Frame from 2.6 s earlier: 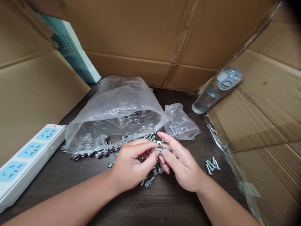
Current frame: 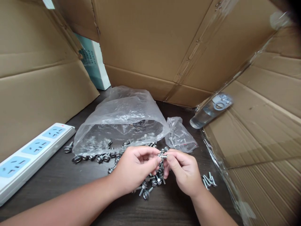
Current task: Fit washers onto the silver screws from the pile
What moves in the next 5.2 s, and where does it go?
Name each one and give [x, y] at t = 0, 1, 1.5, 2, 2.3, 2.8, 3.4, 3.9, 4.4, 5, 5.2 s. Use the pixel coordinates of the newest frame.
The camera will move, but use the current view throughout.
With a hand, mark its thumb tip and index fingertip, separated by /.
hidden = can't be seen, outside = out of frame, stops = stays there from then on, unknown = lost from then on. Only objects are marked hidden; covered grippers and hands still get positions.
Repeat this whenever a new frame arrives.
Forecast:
right hand: [167, 156]/[163, 166] [168, 158]/[164, 155] [167, 164]/[165, 158] [166, 161]/[164, 162] [174, 158]/[166, 152] [168, 161]/[166, 157] [170, 160]/[165, 150] [167, 157]/[162, 163] [166, 162]/[164, 156] [170, 162]/[165, 154] [166, 164]/[164, 157]

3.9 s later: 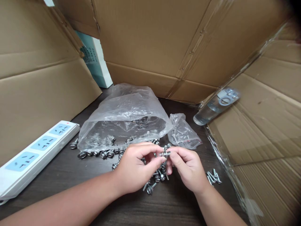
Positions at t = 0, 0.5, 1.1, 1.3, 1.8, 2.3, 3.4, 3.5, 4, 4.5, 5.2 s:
left hand: [165, 156]/[166, 156] [168, 157]/[165, 155] [166, 159]/[165, 156] [168, 158]/[165, 156] [168, 161]/[167, 162] [167, 159]/[164, 156] [163, 157]/[166, 156] [165, 157]/[166, 155] [164, 156]/[165, 155] stops
right hand: [170, 153]/[165, 159] [169, 158]/[166, 152] [172, 158]/[168, 150] [168, 160]/[166, 153] [170, 155]/[168, 145] [168, 156]/[165, 152] [173, 147]/[168, 158] [173, 149]/[167, 151] [168, 155]/[165, 154] [171, 155]/[168, 149] [170, 153]/[167, 157]

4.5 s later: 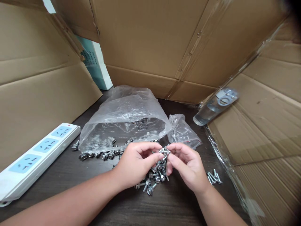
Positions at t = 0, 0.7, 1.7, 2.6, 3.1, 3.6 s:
right hand: [170, 156]/[167, 150] [169, 154]/[167, 157] [170, 151]/[167, 162] [170, 152]/[170, 169] [168, 159]/[164, 155] [171, 152]/[166, 151]

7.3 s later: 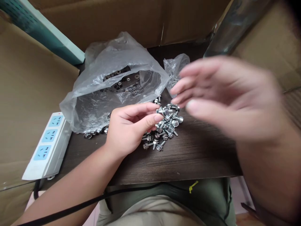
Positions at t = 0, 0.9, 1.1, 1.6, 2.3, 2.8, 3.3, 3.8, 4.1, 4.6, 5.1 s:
silver screw with washer and nut: [163, 111] [167, 116] [166, 113] [165, 115] [166, 116] [166, 118] [165, 116] stops
left hand: [164, 118]/[160, 107] [167, 121]/[168, 113] [167, 119]/[166, 111] [164, 120]/[166, 115] [164, 120]/[165, 116] [165, 122]/[168, 119] [164, 120]/[166, 116] [165, 121]/[168, 118] [165, 120]/[166, 115] [164, 121]/[168, 118] [163, 121]/[164, 116]
right hand: [182, 109]/[172, 89] [168, 120]/[165, 123] [171, 114]/[168, 118] [169, 118]/[163, 117] [171, 119]/[169, 117] [169, 109]/[173, 130] [168, 119]/[167, 118] [172, 109]/[171, 121] [169, 122]/[167, 116] [168, 113]/[170, 127] [169, 121]/[167, 118]

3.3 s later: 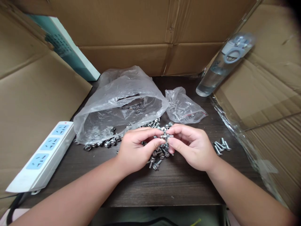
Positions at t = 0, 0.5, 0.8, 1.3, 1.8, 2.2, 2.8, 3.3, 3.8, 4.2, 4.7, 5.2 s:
left hand: [164, 139]/[166, 137] [165, 141]/[168, 138] [165, 140]/[166, 136] [165, 141]/[168, 138] [164, 141]/[165, 136] [165, 144]/[170, 141] [164, 140]/[165, 135] [164, 146]/[171, 143] [165, 140]/[166, 136] [165, 144]/[170, 140] [165, 142]/[169, 139] [165, 144]/[171, 141]
right hand: [169, 140]/[167, 138] [172, 132]/[171, 141] [169, 142]/[168, 136] [169, 135]/[169, 146] [169, 141]/[167, 138] [168, 137]/[172, 151] [168, 141]/[167, 138] [169, 137]/[174, 150] [170, 142]/[167, 138] [169, 141]/[168, 143] [171, 142]/[168, 139] [168, 140]/[168, 146]

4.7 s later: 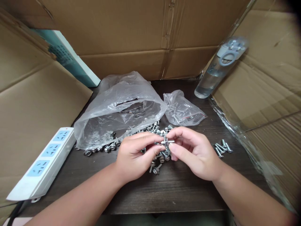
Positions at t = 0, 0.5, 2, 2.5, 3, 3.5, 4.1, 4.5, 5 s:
left hand: [164, 146]/[168, 143] [164, 148]/[170, 145] [164, 148]/[167, 144] [165, 150]/[170, 144] [164, 146]/[168, 140] [165, 150]/[173, 144] [164, 147]/[170, 142] [162, 150]/[174, 145] [163, 146]/[169, 141]
right hand: [170, 145]/[167, 143] [167, 144]/[167, 149] [170, 141]/[169, 146] [168, 145]/[166, 148] [169, 146]/[164, 140] [167, 143]/[171, 155] [168, 146]/[166, 145] [167, 141]/[173, 156] [167, 146]/[165, 142]

